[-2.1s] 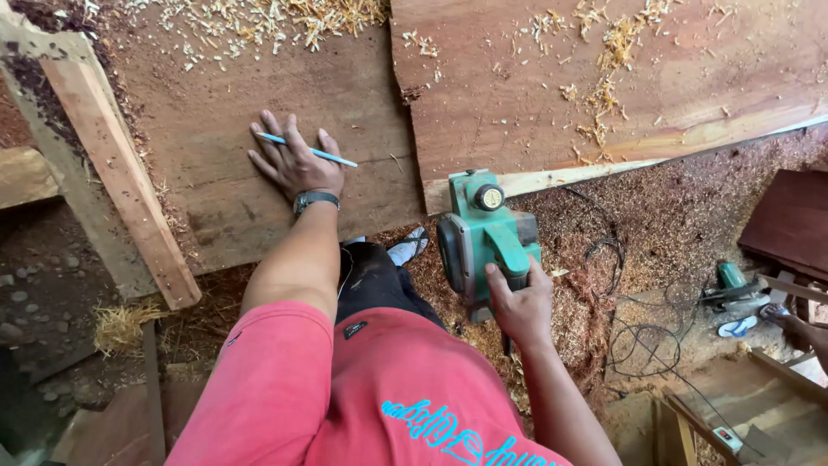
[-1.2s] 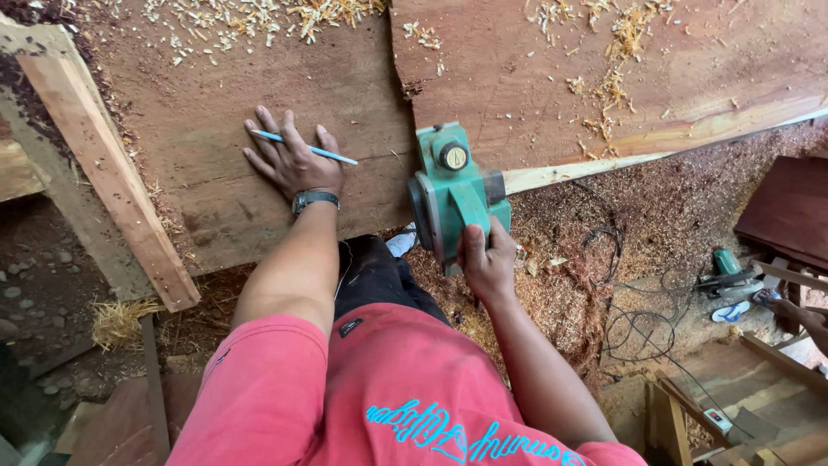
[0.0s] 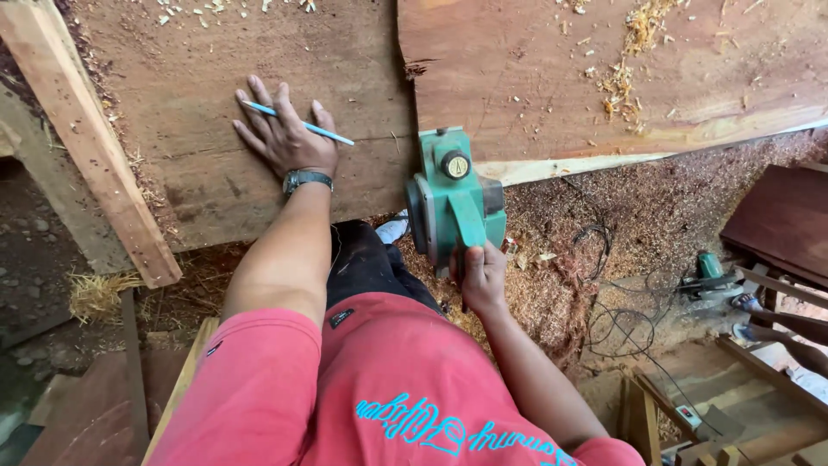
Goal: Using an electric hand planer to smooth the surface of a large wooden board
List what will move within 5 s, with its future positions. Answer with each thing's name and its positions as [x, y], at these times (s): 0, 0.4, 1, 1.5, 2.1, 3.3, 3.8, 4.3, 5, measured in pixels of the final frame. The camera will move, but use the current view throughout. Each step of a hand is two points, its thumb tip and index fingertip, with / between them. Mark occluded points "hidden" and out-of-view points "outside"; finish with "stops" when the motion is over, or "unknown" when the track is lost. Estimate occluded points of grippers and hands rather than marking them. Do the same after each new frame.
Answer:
green electric hand planer: [454, 205] [445, 117] [450, 121] [448, 157] [423, 26] [434, 54] [432, 39] [454, 196] [443, 90]
right hand: [477, 249]/[459, 263] [471, 148]/[450, 177] [476, 146]/[457, 180] [469, 194]/[444, 219] [445, 5]/[443, 41] [455, 58]/[443, 105] [461, 13]/[443, 62] [476, 238]/[454, 258] [467, 113]/[448, 146]

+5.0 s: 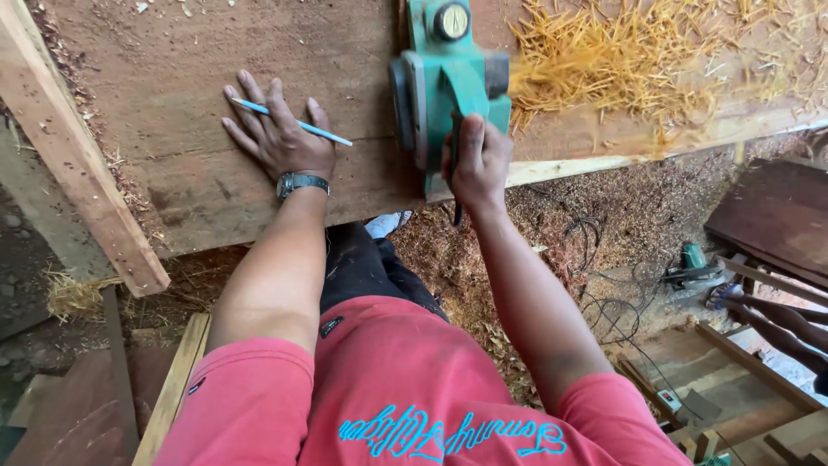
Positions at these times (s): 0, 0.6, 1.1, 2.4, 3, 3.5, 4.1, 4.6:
green electric hand planer: [449, 93] [428, 4] [429, 50] [438, 21] outside [460, 203] [457, 125] outside
right hand: [475, 120]/[452, 151] outside/[443, 17] [470, 5]/[448, 66] [464, 28]/[450, 78] outside/[441, 5] [482, 254]/[461, 263] [478, 162]/[453, 188] outside/[459, 25]

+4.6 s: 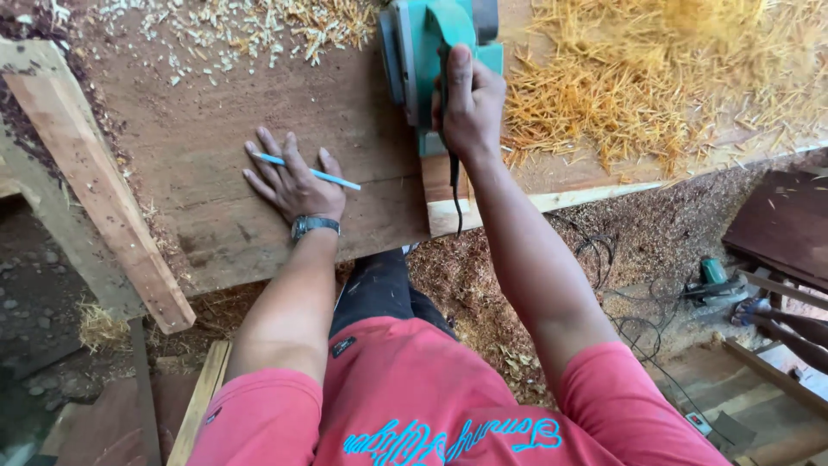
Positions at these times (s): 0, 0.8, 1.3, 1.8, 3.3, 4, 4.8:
green electric hand planer: [437, 47] [560, 174] [615, 362] [583, 286] [490, 122] [495, 181] [494, 215]
light blue pencil: [307, 171] [336, 191] [591, 85] [485, 174] [331, 167] stops
pile of yellow wood shavings: [634, 75] [634, 75] [665, 43] [714, 122] stops
left hand: [321, 156]/[291, 140] [348, 162]/[337, 144] [627, 77]/[622, 75] [490, 180]/[514, 164] [349, 145]/[314, 126] stops
right hand: [462, 56]/[449, 104] [573, 218]/[573, 234] [647, 392]/[615, 391] [592, 328]/[572, 342] [518, 119]/[499, 157] [524, 207]/[489, 231] [521, 253]/[494, 275]

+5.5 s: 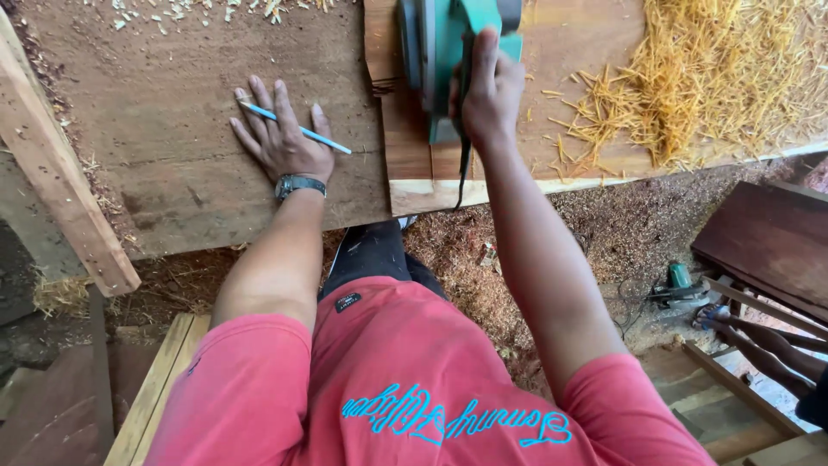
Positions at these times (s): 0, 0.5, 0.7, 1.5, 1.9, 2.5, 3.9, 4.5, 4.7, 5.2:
green electric hand planer: [453, 36] [460, 91] [461, 190] [446, 87] [459, 182] [457, 167] [460, 156] [461, 181] [459, 135] [445, 26]
right hand: [493, 37]/[460, 87] [486, 104]/[463, 137] [476, 228]/[459, 250] [478, 65]/[458, 109] [480, 212]/[458, 236] [482, 207]/[454, 225] [480, 190]/[455, 215] [482, 227]/[457, 240] [486, 170]/[455, 192] outside/[456, 47]

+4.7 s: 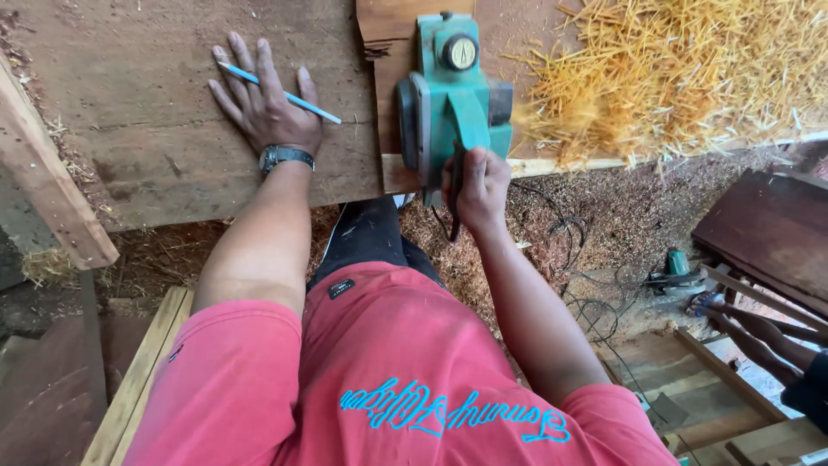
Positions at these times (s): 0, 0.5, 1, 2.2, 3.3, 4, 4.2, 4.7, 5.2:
green electric hand planer: [453, 111] outside hidden [435, 89] [568, 135] [563, 312] [543, 253] [499, 147] [514, 96]
light blue pencil: [279, 92] [282, 97] [280, 99] [283, 93] [351, 126] outside outside [359, 86] [364, 73]
left hand: [303, 70]/[262, 40] [302, 73]/[265, 45] [302, 78]/[263, 50] [306, 70]/[264, 39] [373, 110]/[368, 83] outside outside [393, 127]/[376, 31] [395, 116]/[354, 7]
right hand: [480, 150]/[447, 174] outside/[451, 11] unknown

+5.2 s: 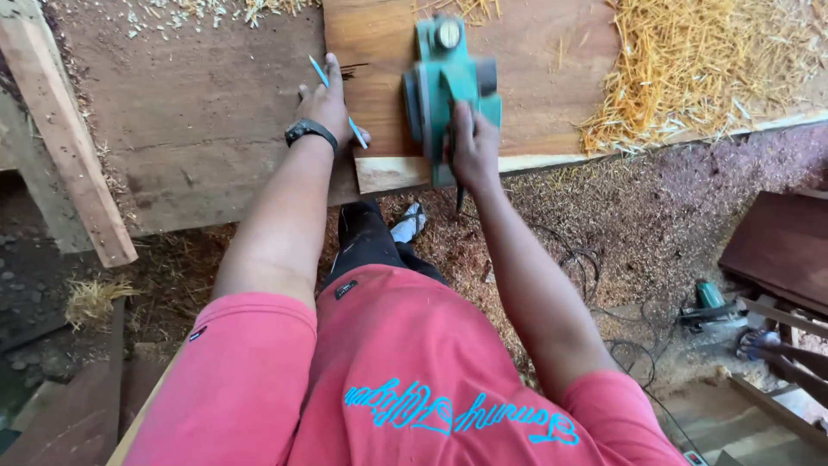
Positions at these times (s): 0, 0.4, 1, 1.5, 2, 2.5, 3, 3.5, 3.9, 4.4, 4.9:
green electric hand planer: [450, 97] [453, 163] [450, 138] [445, 132] [434, 64] [448, 185] [439, 95] [442, 115] [450, 177] [442, 88] [447, 105]
right hand: [462, 105]/[452, 139] [464, 188]/[454, 211] [465, 157]/[456, 187] [462, 152]/[447, 182] [459, 41]/[444, 81] [465, 214]/[452, 236] [451, 102]/[445, 135] [457, 134]/[449, 164] [462, 207]/[450, 230] [450, 94]/[443, 127] [457, 120]/[450, 151]

